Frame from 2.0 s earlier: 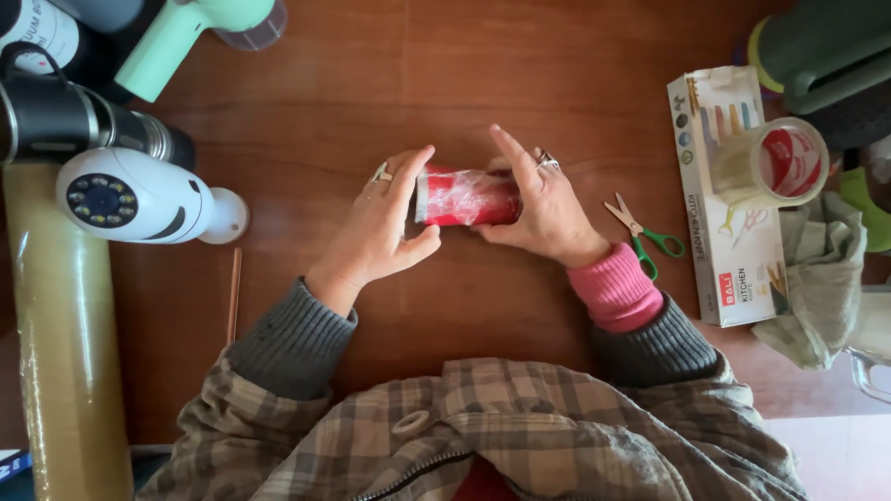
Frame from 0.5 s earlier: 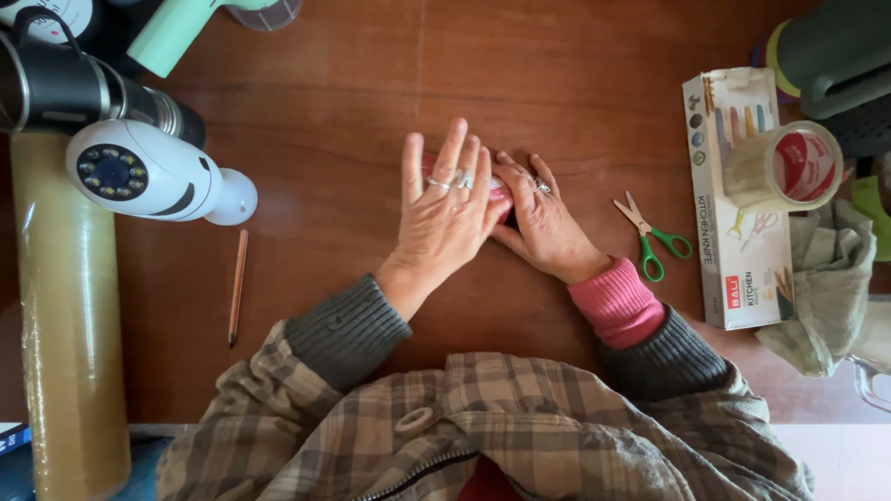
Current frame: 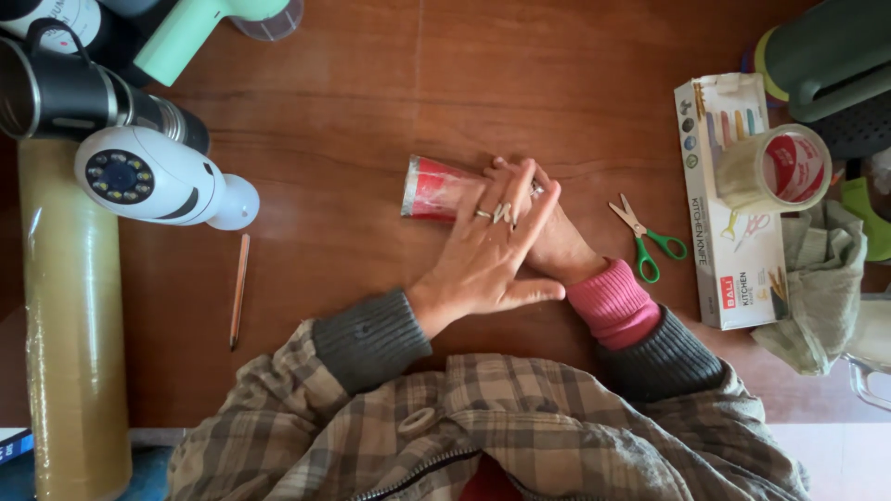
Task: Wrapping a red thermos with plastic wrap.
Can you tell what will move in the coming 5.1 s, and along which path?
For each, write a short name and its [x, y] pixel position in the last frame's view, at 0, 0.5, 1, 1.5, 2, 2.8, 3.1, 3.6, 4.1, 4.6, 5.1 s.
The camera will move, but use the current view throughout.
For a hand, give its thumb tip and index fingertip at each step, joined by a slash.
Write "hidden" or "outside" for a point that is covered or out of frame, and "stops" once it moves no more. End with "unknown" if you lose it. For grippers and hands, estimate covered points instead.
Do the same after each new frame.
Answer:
red thermos cup wrapped in film: [457, 192] [458, 195] [461, 195] [464, 196] [466, 195] [496, 196] [488, 198] [483, 210] [474, 211] [477, 207] [466, 197]
left hand: [565, 294]/[554, 183] [400, 201]/[410, 169] [445, 201]/[443, 184] [479, 202]/[468, 191] [487, 202]/[488, 149] [496, 251]/[484, 169] [492, 248]/[484, 166] [490, 265]/[486, 181] [487, 248]/[481, 174] [485, 252]/[479, 178] [463, 223]/[434, 150]
right hand: [483, 228]/[488, 168] [475, 240]/[488, 170] [475, 235]/[488, 168] [477, 235]/[489, 168] [478, 233]/[492, 166] [462, 196]/[493, 127] [445, 205]/[469, 145] [455, 217]/[471, 151] [430, 245]/[429, 151] [442, 210]/[444, 203] [488, 272]/[501, 165]

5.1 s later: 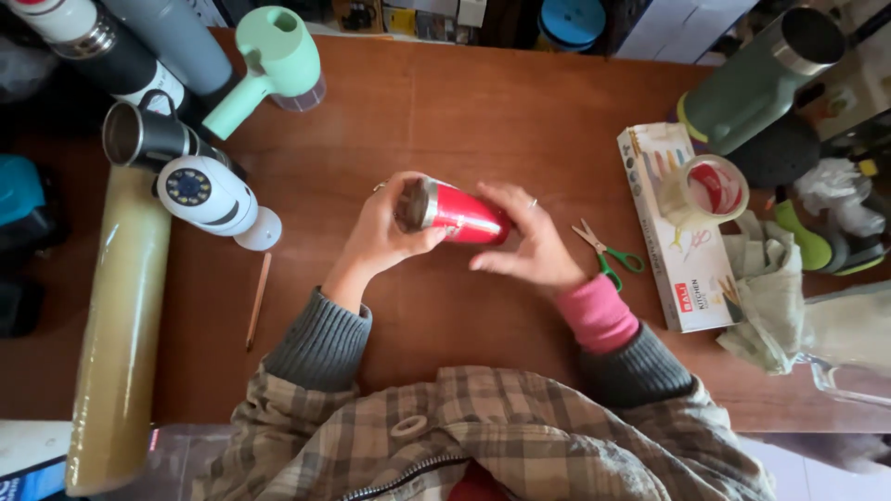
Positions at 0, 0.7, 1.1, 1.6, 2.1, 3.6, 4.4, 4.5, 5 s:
red thermos cup wrapped in film: [452, 213] [466, 242] [450, 232] [477, 205] [458, 215] [461, 207] [485, 208] [487, 217] [462, 209]
left hand: [450, 235]/[431, 181] [514, 211]/[519, 181] [501, 193]/[485, 182] [451, 242]/[481, 164] [431, 226]/[442, 184] [433, 232]/[432, 193] [506, 256]/[499, 159] [506, 270]/[506, 171] [484, 231]/[479, 182]
right hand: [467, 271]/[479, 188] [439, 263]/[467, 220] [447, 246]/[459, 201] [472, 215]/[492, 163] [477, 196]/[466, 179] [469, 216]/[471, 169] [455, 263]/[475, 200] [454, 263]/[478, 196] [459, 262]/[485, 186]

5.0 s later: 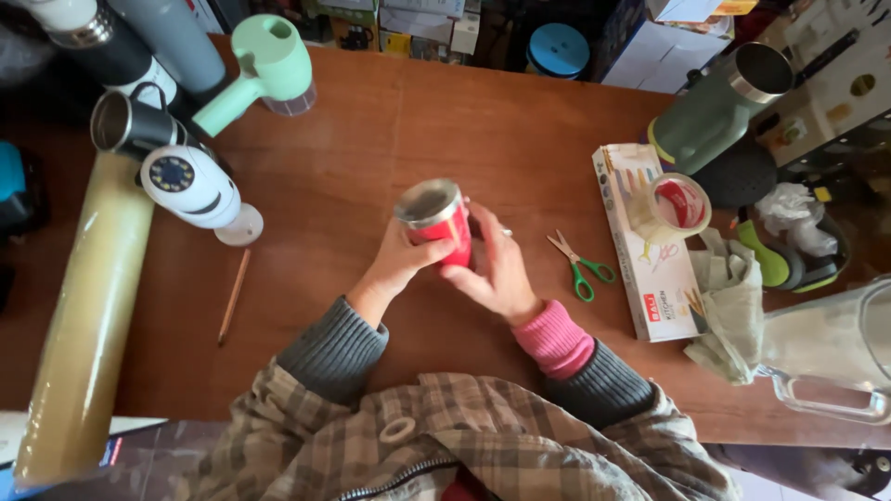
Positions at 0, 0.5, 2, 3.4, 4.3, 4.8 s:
red thermos cup wrapped in film: [439, 227] [451, 265] [486, 225] [464, 247] [488, 236] [464, 221]
left hand: [461, 247]/[453, 201] [454, 261]/[470, 242] [485, 270]/[461, 220] [435, 211]/[466, 202] [474, 260]/[482, 206] [483, 261]/[453, 198]
right hand: [438, 277]/[460, 204] [485, 245]/[474, 229] [468, 255]/[524, 171] [460, 281]/[456, 249] [460, 252]/[496, 193] [466, 255]/[494, 188]

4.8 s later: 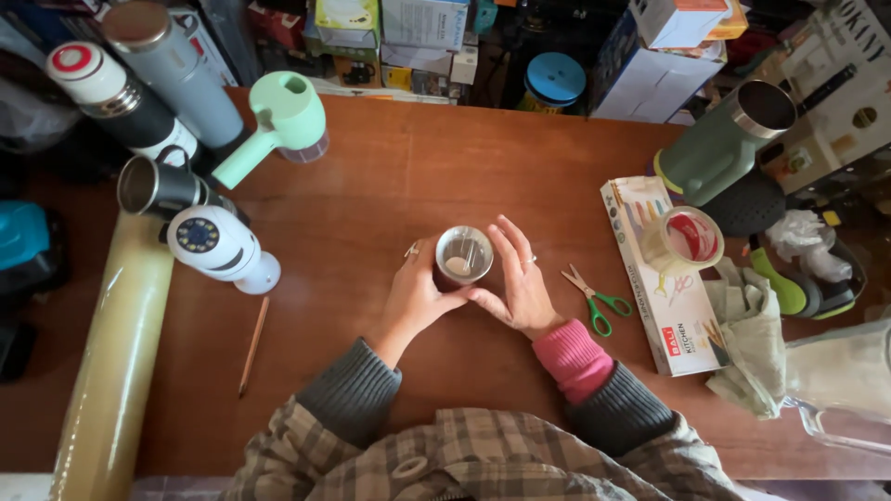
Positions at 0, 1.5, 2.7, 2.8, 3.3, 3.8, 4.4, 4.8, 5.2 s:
red thermos cup wrapped in film: [464, 260] outside [43, 257] [41, 258] [32, 262] [199, 226] stops
roll of plastic wrap: [116, 369] [116, 369] [116, 369] [116, 369] [116, 369] [116, 366] [14, 366] [330, 398] [444, 291]
left hand: [485, 298]/[452, 237] [90, 201]/outside [119, 243]/[51, 247] [120, 242]/[45, 244] [104, 243]/[54, 258] [179, 292]/[117, 288] [78, 342]/outside [368, 400]/[337, 332] [486, 319]/[497, 278]
right hand: [467, 294]/[491, 226] [467, 288]/[484, 232] [465, 288]/[480, 234] [464, 289]/[480, 235] [465, 287]/[482, 233] [466, 289]/[484, 235] [471, 294]/[490, 238] [549, 251]/[544, 224] [582, 315]/[605, 243]

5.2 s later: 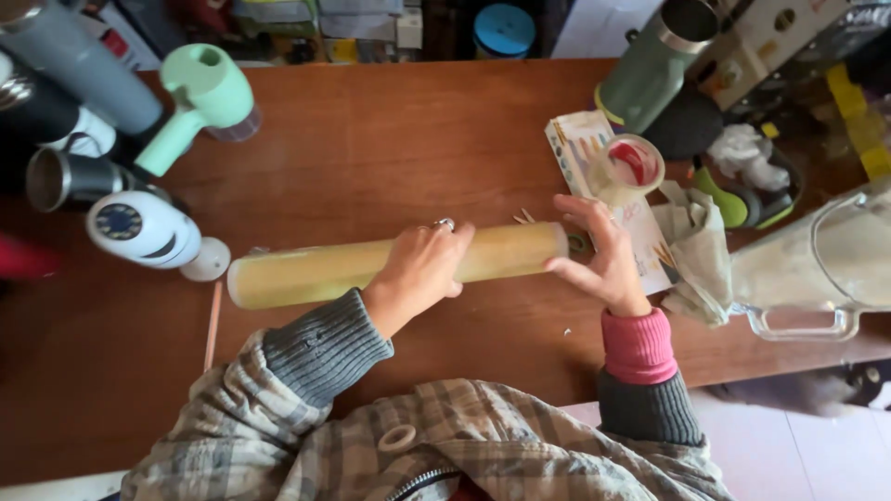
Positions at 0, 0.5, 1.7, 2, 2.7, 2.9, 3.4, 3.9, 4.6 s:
roll of plastic wrap: [398, 266] [392, 270] [398, 293] [397, 296] [394, 298] stops
green-handled scissors: [532, 223] [556, 227] [541, 211] stops
left hand: [449, 286]/[456, 244] [446, 288]/[454, 240] [361, 297]/[364, 262] [389, 290]/[387, 284] [395, 280]/[394, 284] [396, 282]/[391, 284] [399, 289]/[393, 283] [361, 277]/[373, 249] [263, 291]/[273, 260]
right hand: [540, 275]/[559, 199] [568, 254]/[557, 236] [518, 299]/[507, 252] [518, 303]/[508, 254] [515, 307]/[505, 257] [517, 307]/[505, 257] [516, 307]/[506, 257] [514, 307]/[504, 256] [520, 317]/[503, 265]

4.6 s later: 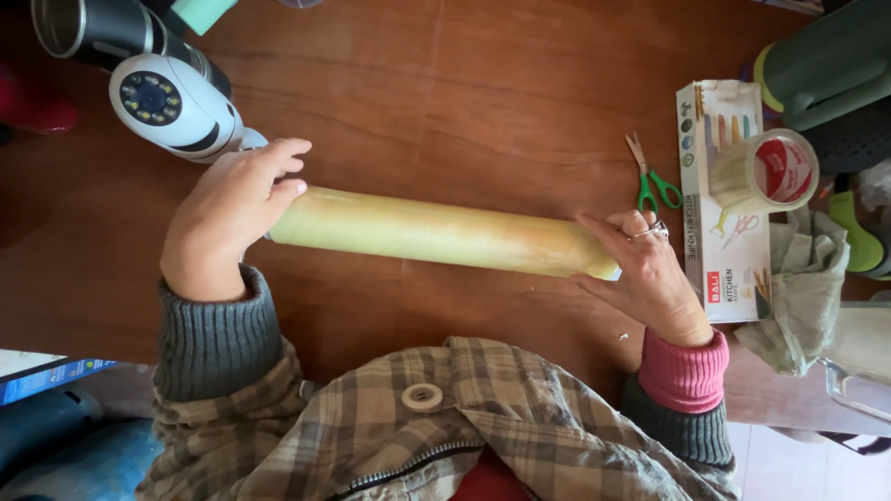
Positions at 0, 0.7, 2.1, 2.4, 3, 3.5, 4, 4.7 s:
roll of plastic wrap: [439, 234] [440, 235] [454, 233] [455, 234] [467, 223] stops
left hand: [293, 189]/[308, 152] [301, 181]/[322, 163] [360, 165]/[358, 145] [357, 164]/[352, 144] [416, 189]/[415, 172] [459, 211]/[449, 210] [458, 212]/[442, 216] [453, 211]/[442, 214]
right hand: [574, 279]/[575, 219] [577, 281]/[578, 221] [575, 272]/[589, 220] [574, 269]/[583, 221] [543, 244]/[544, 226] [539, 236]/[543, 219] [545, 234]/[545, 222] [543, 240]/[542, 213]

